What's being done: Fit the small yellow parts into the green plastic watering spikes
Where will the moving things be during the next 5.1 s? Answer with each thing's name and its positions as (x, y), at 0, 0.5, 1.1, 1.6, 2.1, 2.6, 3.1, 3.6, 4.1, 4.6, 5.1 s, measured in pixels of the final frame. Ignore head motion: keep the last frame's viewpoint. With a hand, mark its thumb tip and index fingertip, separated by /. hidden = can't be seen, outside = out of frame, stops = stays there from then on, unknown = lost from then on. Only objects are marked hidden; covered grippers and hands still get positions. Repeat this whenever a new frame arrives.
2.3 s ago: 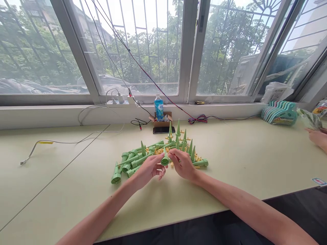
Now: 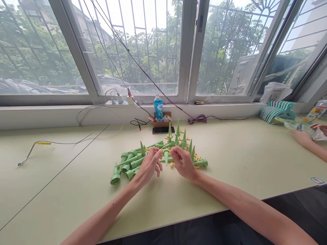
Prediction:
left hand: (162, 150)/(162, 154) (169, 156)/(167, 163) (170, 162)/(163, 161) (170, 163)/(165, 157) (167, 161)/(167, 160) (167, 157)/(163, 160) (164, 151)/(164, 162) (166, 157)/(165, 161) (167, 159)/(168, 162) (166, 160)/(165, 163) (163, 162)/(169, 156)

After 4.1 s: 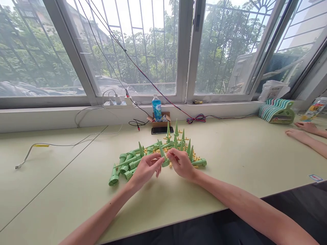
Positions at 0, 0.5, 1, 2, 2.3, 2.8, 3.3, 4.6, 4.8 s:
green plastic watering spike: (162, 154) (163, 155) (166, 158) (165, 155) (164, 158) (164, 160) stops

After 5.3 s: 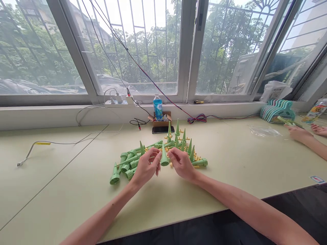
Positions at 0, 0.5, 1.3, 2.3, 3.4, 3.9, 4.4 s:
left hand: (163, 153)/(162, 157) (166, 155)/(167, 162) (167, 158)/(162, 165) (163, 162)/(171, 155) (165, 152)/(164, 159) (167, 157)/(163, 165) (170, 161)/(166, 165)

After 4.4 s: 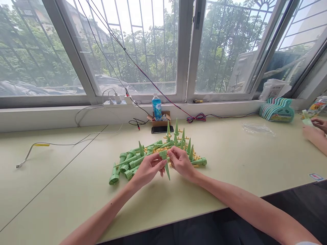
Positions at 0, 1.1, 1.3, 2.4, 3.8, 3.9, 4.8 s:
green plastic watering spike: (165, 161) (165, 156) (165, 156) (163, 155) (162, 153) (162, 154) (165, 166)
left hand: (169, 161)/(165, 165) (166, 157)/(161, 156) (163, 151)/(164, 159) (166, 157)/(166, 161) (165, 156)/(167, 159) (165, 156)/(166, 161) (167, 166)/(166, 157)
right hand: (168, 151)/(172, 159) (169, 150)/(170, 157) (169, 151)/(170, 157) (167, 155)/(170, 161) (163, 161)/(164, 160) (162, 163)/(165, 161) (168, 153)/(169, 158)

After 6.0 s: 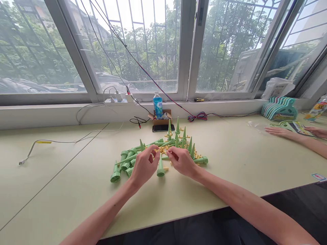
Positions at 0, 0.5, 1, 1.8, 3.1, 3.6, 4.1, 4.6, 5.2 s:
green plastic watering spike: (160, 167) (160, 167) (160, 167) (160, 167) (160, 167) (160, 167) (162, 167) (162, 164) (160, 153)
small yellow plastic part: hidden hidden hidden (164, 154) (165, 150) (168, 148) stops
left hand: (159, 153)/(160, 153) (158, 152)/(160, 153) (159, 153)/(160, 154) (163, 153)/(163, 159) (162, 151)/(160, 158) (165, 157)/(164, 162) (168, 165)/(169, 170) (169, 165)/(169, 166) (166, 159)/(166, 152)
right hand: (168, 153)/(168, 158) (170, 162)/(170, 161) (171, 161)/(170, 162) (165, 156)/(165, 154) (168, 152)/(167, 154) (169, 150)/(168, 152) stops

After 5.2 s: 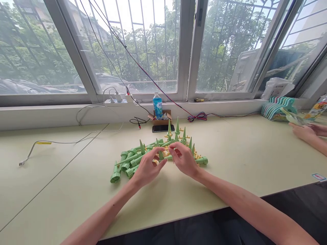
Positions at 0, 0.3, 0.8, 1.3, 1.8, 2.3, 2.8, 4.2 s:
small yellow plastic part: (168, 148) (168, 148) (168, 147) (167, 147) (167, 148) (166, 150) (164, 152) (162, 156)
left hand: (166, 159)/(166, 152) (165, 156)/(164, 151) (162, 149)/(160, 146) (162, 151)/(163, 152) (162, 149)/(159, 155) (163, 149)/(159, 155) (163, 150)/(160, 156) (164, 150)/(162, 156)
right hand: (170, 149)/(168, 151) (170, 150)/(168, 152) (170, 150)/(169, 152) (170, 150)/(169, 152) (169, 150)/(168, 153) (168, 152)/(167, 154) (167, 155)/(166, 156) (164, 157)/(162, 157)

